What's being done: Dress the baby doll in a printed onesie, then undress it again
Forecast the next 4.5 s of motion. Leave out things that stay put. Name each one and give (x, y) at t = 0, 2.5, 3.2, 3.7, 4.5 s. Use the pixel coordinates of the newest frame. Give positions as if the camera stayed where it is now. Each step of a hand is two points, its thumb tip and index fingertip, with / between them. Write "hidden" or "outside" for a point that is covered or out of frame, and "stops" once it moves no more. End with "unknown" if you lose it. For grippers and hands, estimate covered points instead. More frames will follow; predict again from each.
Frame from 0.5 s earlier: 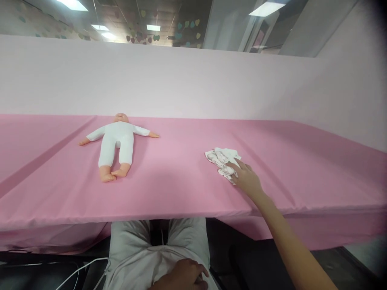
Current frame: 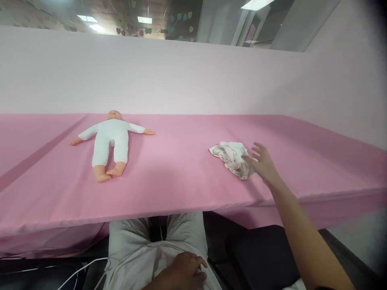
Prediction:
printed long-sleeve baby top: (233, 152) (159, 123) (177, 138) (170, 147) (173, 146)
left hand: (203, 278)/(208, 269) (154, 77)/(154, 76) (144, 119)/(143, 116) (144, 142)/(142, 141) (161, 149)/(160, 146)
right hand: (240, 156)/(250, 144) (185, 115)/(184, 113) (200, 114)/(202, 115) (190, 142)/(190, 143) (201, 139)/(198, 136)

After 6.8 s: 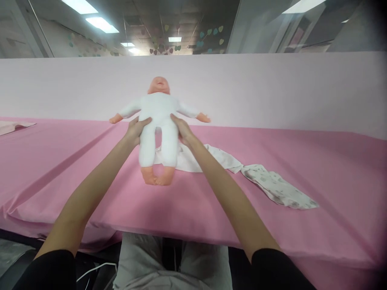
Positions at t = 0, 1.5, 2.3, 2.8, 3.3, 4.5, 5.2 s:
baby doll: (159, 115) (194, 156) (196, 149) (196, 148) (196, 149) (191, 155) (192, 157)
printed long-sleeve baby top: (189, 160) (189, 160) (171, 160) (169, 156) hidden (173, 156) (174, 154)

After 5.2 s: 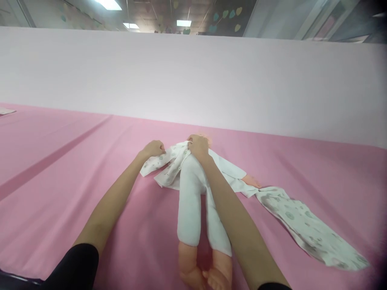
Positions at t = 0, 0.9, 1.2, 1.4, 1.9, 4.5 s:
baby doll: (195, 172) (201, 170) (203, 169) (203, 170) (207, 175) hidden
printed long-sleeve baby top: (172, 167) (174, 168) (174, 173) (174, 173) (174, 173) (232, 170)
left hand: (164, 153)/(163, 154) (179, 139)/(180, 142) (199, 146)/(194, 145) (196, 143)/(200, 142) (226, 159)/(227, 155) unknown
right hand: (191, 142)/(187, 141) (194, 141)/(191, 139) (216, 142)/(215, 144) (232, 157)/(232, 158) (234, 162)/(234, 165) (236, 155)/(239, 149)

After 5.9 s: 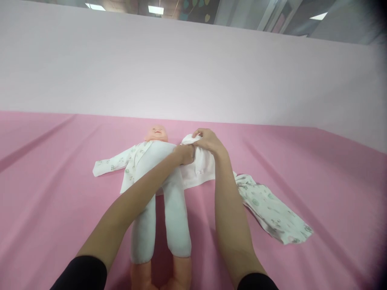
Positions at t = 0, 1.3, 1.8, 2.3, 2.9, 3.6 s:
baby doll: (155, 161) (159, 170) stops
printed long-sleeve baby top: (198, 165) (183, 163) (183, 163) (184, 164) (180, 171) (166, 159)
left hand: (191, 157)/(192, 150) (163, 140)/(166, 130) (162, 142)/(165, 132) (162, 143)/(167, 132) (150, 141)/(155, 134) (156, 154)/(157, 143)
right hand: (196, 145)/(192, 139) (189, 146)/(187, 145) (189, 158)/(192, 161) (187, 151)/(186, 155) (164, 154)/(168, 155) (170, 166)/(162, 158)

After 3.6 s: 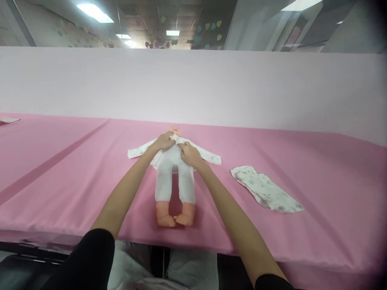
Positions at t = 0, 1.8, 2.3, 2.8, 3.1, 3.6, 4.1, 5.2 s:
printed long-sleeve baby top: (181, 143) (189, 151) stops
printed baby pants: (265, 190) (273, 191) (251, 181) (239, 158) (226, 136) (188, 134) (180, 121) (172, 126)
left hand: (174, 141)/(175, 134) (156, 159)/(162, 156) (156, 159)/(162, 156) (156, 157)/(160, 152) (172, 125)/(176, 119) (181, 96)/(176, 100) (158, 74)/(157, 78) (150, 67)/(147, 77)
right hand: (184, 150)/(178, 145) (238, 171)/(255, 171) (225, 167)/(232, 166) unknown

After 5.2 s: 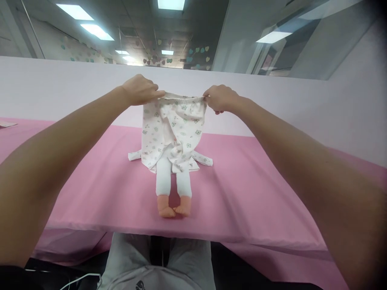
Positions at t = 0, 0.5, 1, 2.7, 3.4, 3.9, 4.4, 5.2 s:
printed baby pants: (173, 129) (174, 130) (179, 117) (178, 127) (180, 119) (169, 145) (164, 156) (166, 167)
left hand: (156, 84)/(153, 91) (156, 93)/(142, 94) (160, 84)/(145, 71) (165, 91)/(156, 98) (175, 72)/(162, 80) (185, 86)/(174, 92) (191, 101)/(187, 112) (166, 137)/(167, 132)
right hand: (195, 102)/(202, 103) (206, 107)/(213, 106) (223, 87)/(217, 92) unknown

